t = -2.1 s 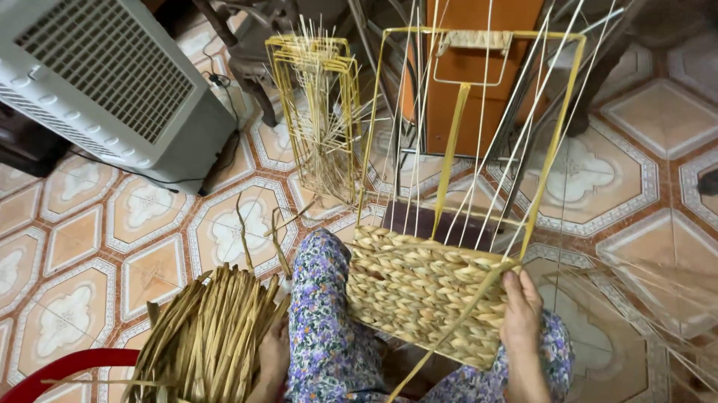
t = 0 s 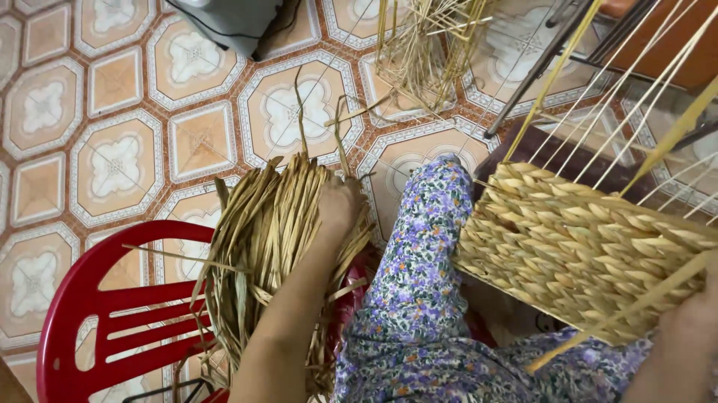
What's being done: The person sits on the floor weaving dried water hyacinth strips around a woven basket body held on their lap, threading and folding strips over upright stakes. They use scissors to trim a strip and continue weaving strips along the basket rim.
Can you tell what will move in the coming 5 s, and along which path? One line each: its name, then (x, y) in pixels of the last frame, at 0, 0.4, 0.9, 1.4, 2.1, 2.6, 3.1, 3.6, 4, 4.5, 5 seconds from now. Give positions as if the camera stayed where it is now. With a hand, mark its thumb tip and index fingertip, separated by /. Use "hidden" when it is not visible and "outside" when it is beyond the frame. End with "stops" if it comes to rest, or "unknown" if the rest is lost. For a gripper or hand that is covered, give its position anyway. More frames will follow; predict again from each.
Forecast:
woven basket panel on yellow wire frame: (589, 241) (587, 246) (569, 243) (572, 248) (573, 248) (576, 247) (582, 255) (603, 267) (587, 262) (592, 260) (591, 271)
long pale water hyacinth strip: hidden (335, 219) (258, 214) outside (488, 206) (515, 190) (530, 197) (507, 204) (504, 211) (457, 229) (506, 207)
short tan water hyacinth strip: (623, 310) (625, 306) (589, 305) (593, 314) (616, 327) (631, 328) (617, 321) (616, 176) outside (614, 198) (599, 223)
left hand: (364, 200)/(356, 190) (359, 163)/(354, 166) (229, 47)/(244, 48) (623, 34)/outside outside (714, 253)/(695, 240) (712, 286)/(667, 249) outside outside (656, 211)/(645, 207) (660, 236)/(675, 223)
right hand: (712, 261)/(701, 244) (711, 264)/(711, 248) outside outside outside outside outside (703, 238)/(697, 236) outside (701, 237)/(709, 227) outside

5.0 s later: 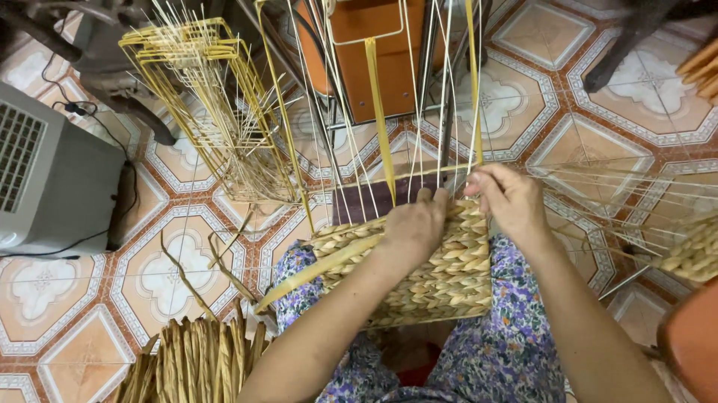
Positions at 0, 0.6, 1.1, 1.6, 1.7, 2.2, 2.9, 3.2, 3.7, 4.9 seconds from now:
long pale water hyacinth strip: (334, 259) (369, 147) (345, 124) (389, 224) (331, 241) (318, 247) (326, 276) (400, 237) (323, 260) (364, 166)
short tan water hyacinth strip: (398, 230) (405, 254) (436, 263) (442, 272) (440, 273) (424, 206) (410, 135) (374, 211) hidden (397, 243)
left hand: (431, 218)/(434, 205) (433, 191)/(441, 193) (425, 167)/(424, 136) (398, 220)/(382, 216) (422, 220)/(396, 211) (422, 211)/(410, 197) (431, 204)/(434, 205) (392, 217)/(392, 201) (393, 236)/(403, 208) (409, 182)/(411, 188)
right hand: (468, 183)/(462, 181) (449, 197)/(448, 196) (445, 195)/(439, 189) (444, 192)/(446, 190) (443, 192)/(446, 190) (429, 214)/(427, 206) (439, 196)/(434, 194) (427, 208)/(422, 196) (438, 188)/(436, 189) (433, 194)/(429, 191)

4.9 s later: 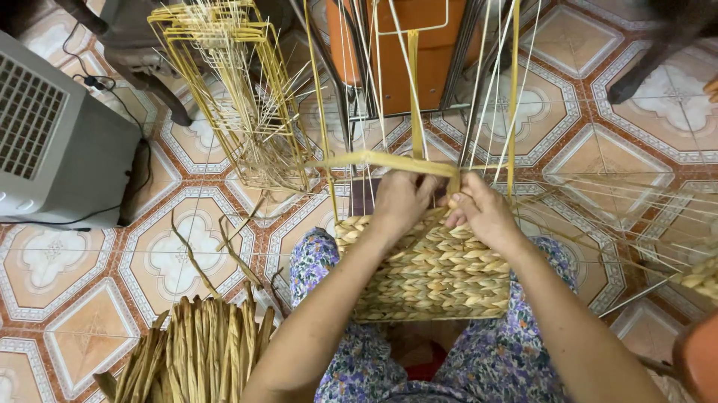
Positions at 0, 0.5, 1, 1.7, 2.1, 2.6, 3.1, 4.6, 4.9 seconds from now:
long pale water hyacinth strip: (387, 160) (320, 155) (349, 226) (337, 249) (302, 288) (301, 289) (403, 249) (368, 135) (360, 149)
short tan water hyacinth strip: (415, 241) (433, 239) (429, 206) (424, 161) (441, 158) (436, 169) (400, 189) hidden hidden
left hand: (433, 179)/(434, 185) (414, 202)/(393, 170) (443, 233)/(406, 222) (409, 221)/(408, 212) (420, 194)/(413, 178) (410, 188)/(412, 187) (397, 210)/(398, 202) (403, 193)/(404, 189) (376, 154)/(404, 170)
right hand: (456, 193)/(451, 190) (437, 205)/(434, 197) (448, 183)/(448, 183) (431, 193)/(438, 186) (431, 192)/(430, 189) (433, 206)/(425, 202) (430, 201)/(434, 186) (423, 194)/(419, 193) (419, 196)/(414, 193)

